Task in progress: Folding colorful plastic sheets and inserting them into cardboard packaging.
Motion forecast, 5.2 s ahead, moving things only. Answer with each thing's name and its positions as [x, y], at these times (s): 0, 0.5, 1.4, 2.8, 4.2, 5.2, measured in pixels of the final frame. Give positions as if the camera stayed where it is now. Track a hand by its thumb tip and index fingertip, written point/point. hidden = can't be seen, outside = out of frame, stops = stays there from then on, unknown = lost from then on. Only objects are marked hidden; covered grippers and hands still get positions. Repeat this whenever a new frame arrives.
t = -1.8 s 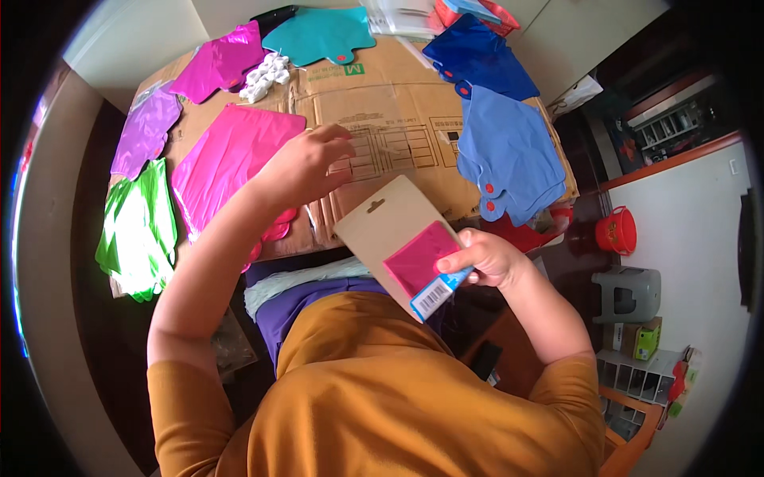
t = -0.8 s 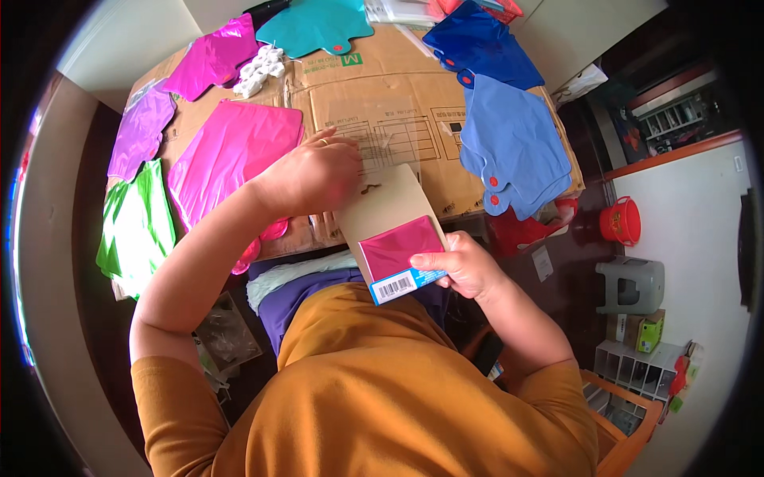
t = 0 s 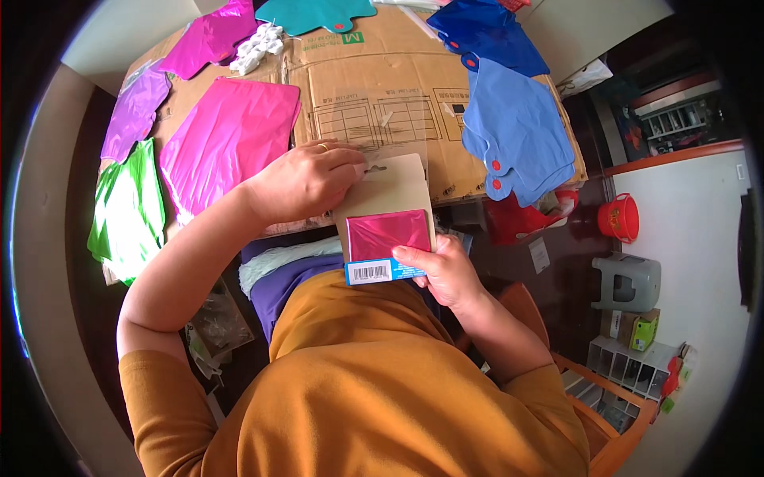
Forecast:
cardboard backing card with folded pink foil balloons: [384, 219] [376, 206] [372, 224] [350, 197] [361, 183] [356, 182]
clear plastic packaging bag: [376, 125] [368, 154] [358, 185] [349, 189] [360, 181] [356, 182]
left hand: [341, 184]/[354, 172] [333, 197]/[344, 184] [356, 226]/[364, 210] [332, 237]/[354, 221] [335, 226]/[347, 231] [361, 175]/[343, 122]
right hand: [398, 247]/[395, 250] [386, 232]/[388, 235] [371, 249]/[374, 236] [393, 235]/[378, 224] [400, 213]/[399, 233] [385, 226]/[378, 230]

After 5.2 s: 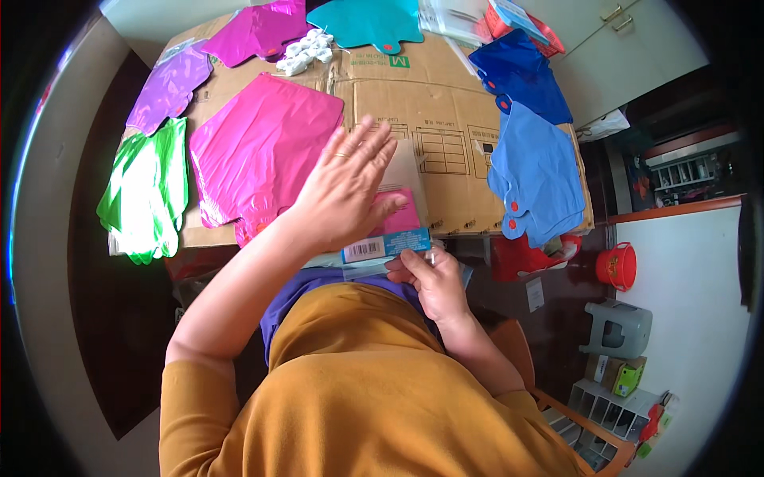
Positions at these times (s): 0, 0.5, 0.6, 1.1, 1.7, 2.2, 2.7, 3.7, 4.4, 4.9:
cardboard backing card with folded pink foil balloons: [388, 203] [383, 205] [387, 201] [396, 200] [390, 213] [395, 209] [397, 215] [393, 210] [401, 210] [392, 185]
clear plastic packaging bag: [388, 203] [382, 207] [386, 203] [395, 203] [390, 216] [394, 213] [396, 218] [393, 215] [401, 216] [391, 190]
left hand: [395, 197]/[387, 144] [380, 150]/[375, 157] [387, 142]/[375, 150] [393, 130]/[381, 149] [385, 152]/[378, 159] [388, 154]/[384, 159] [389, 162]/[375, 165] [376, 168]/[364, 153] [400, 220]/[407, 193] [394, 230]/[413, 191]
right hand: [408, 249]/[398, 252] [411, 255]/[404, 257] [414, 252]/[407, 254] [415, 254]/[409, 248] [411, 265]/[404, 260] [413, 264]/[410, 261] [416, 265]/[411, 260] [413, 262]/[408, 264] [413, 259]/[406, 260] [431, 230]/[405, 242]

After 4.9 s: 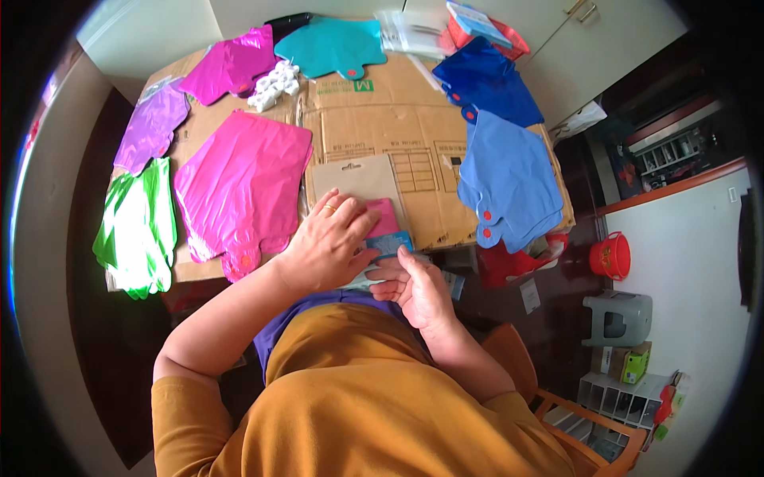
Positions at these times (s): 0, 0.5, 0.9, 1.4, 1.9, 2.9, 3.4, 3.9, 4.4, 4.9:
thin white straw: hidden hidden [417, 67] [420, 67] [429, 282] [397, 199] [397, 199] [397, 199] [392, 192] [389, 187]
peel-off adhesive liner strip: hidden hidden hidden hidden hidden [394, 258] [393, 255] [431, 332] hidden hidden
left hand: [367, 252]/[380, 213] [387, 273]/[404, 224] [362, 251]/[367, 228] [366, 254]/[371, 237] [362, 245]/[364, 236] [359, 251]/[371, 240] [346, 249]/[370, 237] [343, 250]/[371, 240] [343, 261]/[339, 245] [339, 269]/[358, 243]
right hand: [403, 248]/[381, 262] [398, 247]/[379, 264] [430, 205]/[436, 214] [439, 83]/[444, 77] [454, 297]/[458, 292] [432, 240]/[436, 237] [419, 251]/[424, 253] [450, 320]/[453, 324] [398, 258]/[403, 239] [409, 227]/[433, 244]

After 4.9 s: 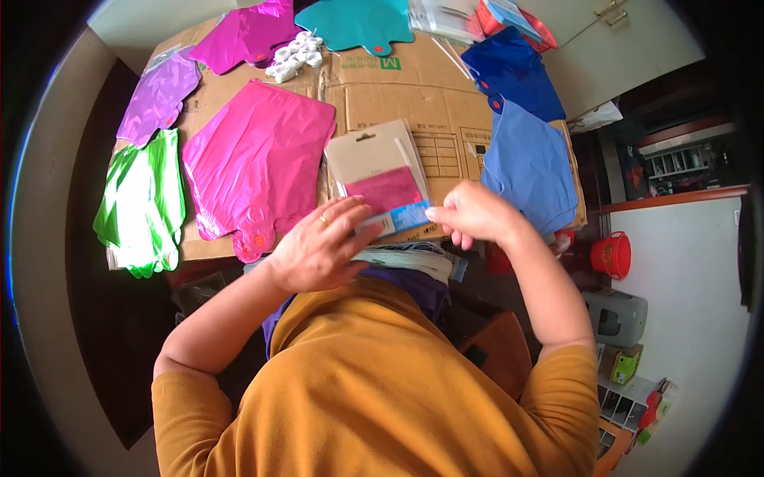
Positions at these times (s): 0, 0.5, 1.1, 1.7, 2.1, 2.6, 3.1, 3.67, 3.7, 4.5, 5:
cardboard backing card with folded pink foil balloons: [380, 181] [526, 224] hidden hidden hidden hidden hidden hidden hidden hidden hidden
clear plastic packaging bag: [380, 181] [526, 225] hidden hidden hidden hidden hidden hidden hidden hidden hidden
pink foil star balloon: [259, 159] [259, 159] [259, 159] [266, 157] [262, 143] [364, 17] [395, 130] [403, 171] stops
left hand: [357, 251]/[379, 227] [400, 295]/[420, 285] [247, 253]/[253, 232] [247, 220]/[245, 220] [255, 211]/[251, 202] [255, 212]/[235, 169] [218, 208]/[205, 175] [169, 266]/[167, 251] [167, 266]/[166, 252] [151, 236]/[149, 235] [163, 248]/[146, 235]
right hand: [429, 212]/[451, 231] [521, 274]/[512, 280] [567, 229]/[564, 227] [591, 228]/[594, 232] [276, 213]/[270, 186] outside [397, 234]/[397, 190] [198, 197]/[197, 189] [182, 203]/[182, 197] [167, 222]/[166, 217] [140, 196]/[155, 195]

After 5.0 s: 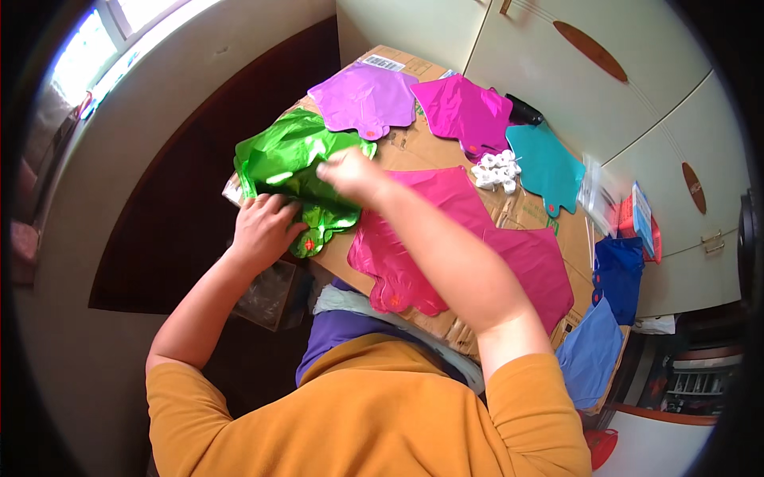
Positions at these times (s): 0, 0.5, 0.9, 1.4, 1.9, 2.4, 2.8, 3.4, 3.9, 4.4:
green foil star balloon: [292, 155] [393, 8] [370, 83] [369, 81] [453, 28] [476, 82] [469, 96] [469, 92] [550, 45] [567, 157]
lavender foil star balloon: [365, 99] [365, 99] [329, 101] [383, 118] [475, 10] [421, 87] [413, 107] [410, 102] [466, 120] [522, 144]
magenta foil star balloon: [463, 112] [463, 112] [463, 112] [463, 112] [463, 112] [467, 131] [474, 132] [460, 107] [599, 71] [547, 178]
left hand: [302, 227]/[296, 204] [362, 139]/[371, 126] [370, 135]/[370, 132] [382, 110]/[380, 104] [369, 130]/[354, 112] [463, 153]/[477, 146] [469, 143]/[471, 141] [475, 132]/[477, 129] [464, 139]/[457, 119] [541, 209]/[553, 207]
right hand: [314, 168]/[324, 178] [421, 41]/[408, 33] [390, 113]/[381, 109] [383, 120]/[382, 118] outside/[525, 7] [480, 122]/[478, 119] [483, 134]/[489, 140] [478, 125]/[481, 122] [656, 61]/[649, 70] [565, 190]/[561, 179]

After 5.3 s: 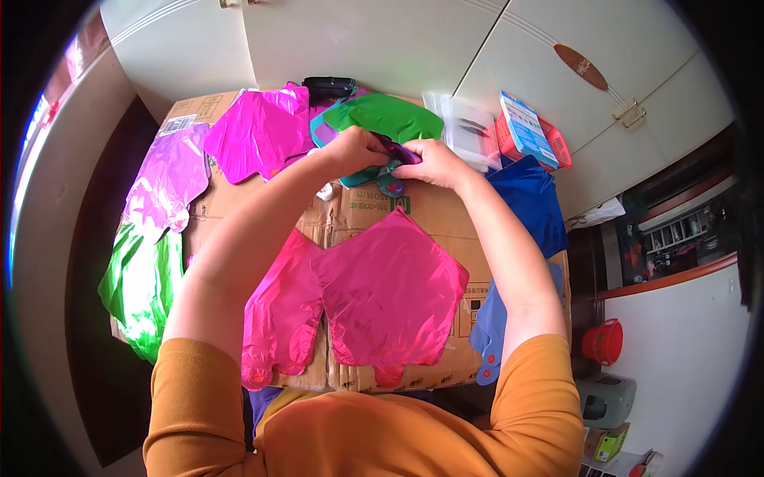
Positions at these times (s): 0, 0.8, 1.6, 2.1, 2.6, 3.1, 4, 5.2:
green foil star balloon: [384, 117] [391, 116] [491, 161] [545, 194] [541, 206] [549, 210] hidden [548, 310]
lavender foil star balloon: [327, 134] [329, 125] [441, 158] [506, 185] [502, 172] hidden hidden [513, 275]
teal foil star balloon: [358, 161] [360, 164] [593, 115] [547, 207] hidden hidden hidden hidden
dark blue foil star balloon: [530, 203] [530, 203] [530, 203] [501, 232] [513, 217] [510, 196] [650, 245] [525, 339]
light blue foil star balloon: [491, 324] [491, 324] [491, 324] [491, 324] [491, 324] [491, 324] [491, 324] [506, 345]
left hand: [384, 164]/[385, 157] [390, 149]/[387, 146] [375, 173]/[364, 145] [480, 228]/[488, 227] [498, 217]/[500, 214] [489, 225]/[494, 209] [488, 222]/[492, 201] [501, 337]/[504, 327]
right hand: [397, 174]/[398, 159] [389, 164]/[396, 153] [655, 90]/[658, 99] [520, 227]/[523, 219] [510, 222]/[516, 214] [521, 210]/[524, 211] [660, 266]/[662, 261] [519, 349]/[529, 331]

